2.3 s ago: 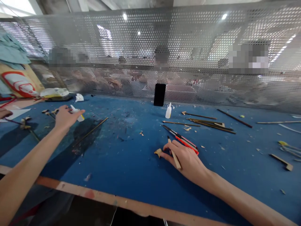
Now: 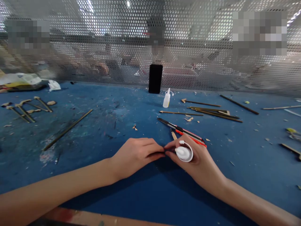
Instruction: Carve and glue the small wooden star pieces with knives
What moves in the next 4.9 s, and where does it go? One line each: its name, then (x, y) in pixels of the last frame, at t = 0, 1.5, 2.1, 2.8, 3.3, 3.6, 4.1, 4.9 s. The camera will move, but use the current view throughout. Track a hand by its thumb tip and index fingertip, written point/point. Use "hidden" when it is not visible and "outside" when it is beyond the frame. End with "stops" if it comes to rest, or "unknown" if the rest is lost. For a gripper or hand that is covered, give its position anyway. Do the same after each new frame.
glue bottle with yellow label: (184, 153) (185, 143) (192, 142) (190, 147) (187, 146) (186, 145) (186, 147) (186, 150)
wooden star: hidden (154, 133) (157, 150) stops
left hand: (162, 155)/(163, 152) (157, 136)/(158, 129) (154, 152)/(158, 151) (155, 153)/(158, 151) (153, 154)/(158, 154) stops
right hand: (169, 153)/(170, 150) (179, 145)/(181, 128) (180, 144)/(185, 142) (178, 150)/(186, 146) (176, 151)/(184, 146) (176, 149)/(185, 147) (177, 152)/(184, 148) (177, 154)/(181, 152)

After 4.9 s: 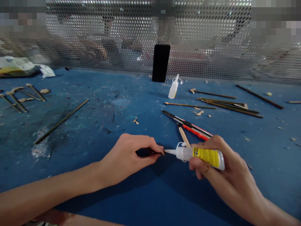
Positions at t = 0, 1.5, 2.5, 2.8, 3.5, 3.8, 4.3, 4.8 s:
glue bottle with yellow label: (200, 156) (202, 150) (212, 135) (206, 147) (198, 153) (200, 154) (199, 153) (200, 159)
wooden star: (162, 152) (160, 149) (159, 142) stops
left hand: (156, 155)/(162, 154) (155, 149)/(161, 154) (154, 144)/(159, 144) (154, 144)/(159, 148) (154, 144)/(157, 147) (153, 144)/(158, 144) (157, 146)/(159, 143) (159, 147)/(160, 143)
right hand: (189, 160)/(194, 157) (189, 155)/(196, 147) (201, 134)/(202, 127) (191, 150)/(193, 143) (185, 153)/(186, 146) (186, 155)/(187, 147) (185, 155)/(187, 146) (188, 160)/(188, 148)

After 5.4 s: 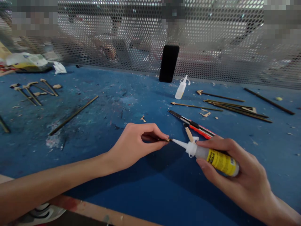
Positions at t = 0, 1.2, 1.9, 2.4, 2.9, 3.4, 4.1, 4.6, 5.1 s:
glue bottle with yellow label: (213, 158) (200, 159) (205, 150) (206, 138) (206, 152) (210, 152) (218, 144) (215, 148) (215, 144)
wooden star: (168, 140) (166, 143) (166, 144) (172, 149) (176, 154) (177, 155) (178, 154) (180, 156) (168, 149)
tiny wooden piece: hidden hidden hidden (181, 148) (184, 154) (186, 154) (189, 152) (187, 152) (191, 150)
left hand: (168, 144)/(169, 140) (163, 145)/(168, 145) (162, 145)/(168, 145) (170, 149)/(175, 149) (173, 156)/(178, 155) (174, 159)/(179, 159) (175, 157)/(180, 158) (176, 160)/(181, 162) (162, 151)/(173, 153)
right hand: (198, 157)/(199, 147) (192, 160)/(187, 149) (194, 152)/(193, 141) (200, 139)/(196, 139) (187, 155)/(191, 151) (190, 153)/(194, 150) (196, 147)/(194, 146) (189, 154)/(190, 148) (194, 146)/(193, 144)

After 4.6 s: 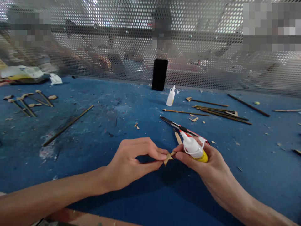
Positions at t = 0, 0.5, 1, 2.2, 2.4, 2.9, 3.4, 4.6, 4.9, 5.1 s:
glue bottle with yellow label: (194, 149) (195, 145) (188, 142) (181, 126) (179, 127) (181, 127) (176, 121) (170, 120) stops
wooden star: (167, 158) (158, 153) hidden (157, 152) stops
tiny wooden piece: (173, 154) (176, 152) (167, 148) (153, 131) (151, 129) (154, 131) (155, 133) (154, 130) stops
left hand: (162, 162)/(166, 162) (152, 154)/(161, 156) (169, 155)/(167, 149) (154, 134)/(150, 134) (152, 134)/(145, 132) (154, 132)/(156, 130) (154, 133)/(154, 135) (151, 130)/(156, 129) stops
right hand: (173, 155)/(176, 150) (178, 148)/(179, 146) (168, 146)/(171, 143) (175, 128)/(178, 123) (174, 129)/(176, 123) (172, 129)/(176, 125) (168, 119)/(175, 123) (164, 118)/(172, 124) stops

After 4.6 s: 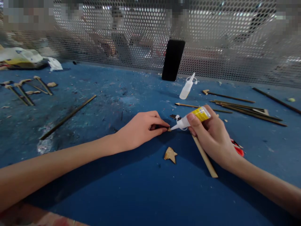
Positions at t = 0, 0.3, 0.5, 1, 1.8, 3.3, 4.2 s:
glue bottle with yellow label: (193, 118) (191, 118) (192, 118) (194, 118) (199, 115) outside (283, 127)
tiny wooden piece: (169, 129) (169, 129) (168, 129) (168, 129) (168, 129) (172, 128) (192, 150)
left hand: (166, 129)/(171, 127) (167, 129)/(171, 128) (166, 129)/(171, 127) (166, 129)/(171, 127) (165, 129)/(169, 128) (170, 132)/(171, 128) (187, 158)/(190, 148)
right hand: (187, 116)/(194, 123) (185, 117)/(194, 124) (185, 117)/(194, 124) (186, 114)/(196, 123) (193, 110)/(195, 119) outside (265, 134)/(285, 129)

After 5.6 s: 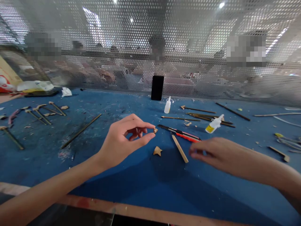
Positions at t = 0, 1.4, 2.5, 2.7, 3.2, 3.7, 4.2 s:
tiny wooden piece: (156, 131) (174, 138) (171, 143) (168, 145) (166, 147) stops
left hand: (152, 134)/(155, 129) (158, 151)/(160, 145) (161, 145)/(160, 142) (162, 147)/(160, 144) (162, 150)/(160, 147) stops
right hand: (194, 158)/(193, 161) (175, 138)/(173, 143) (172, 143)/(170, 147) (170, 145)/(167, 148) (166, 147)/(164, 148) (165, 147)/(164, 151) (166, 149)/(165, 153)

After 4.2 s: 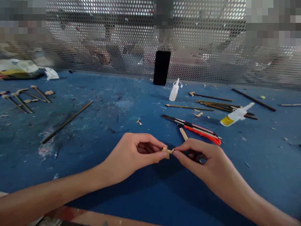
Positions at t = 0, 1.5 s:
left hand: (169, 157)/(168, 150) (170, 159)/(164, 157)

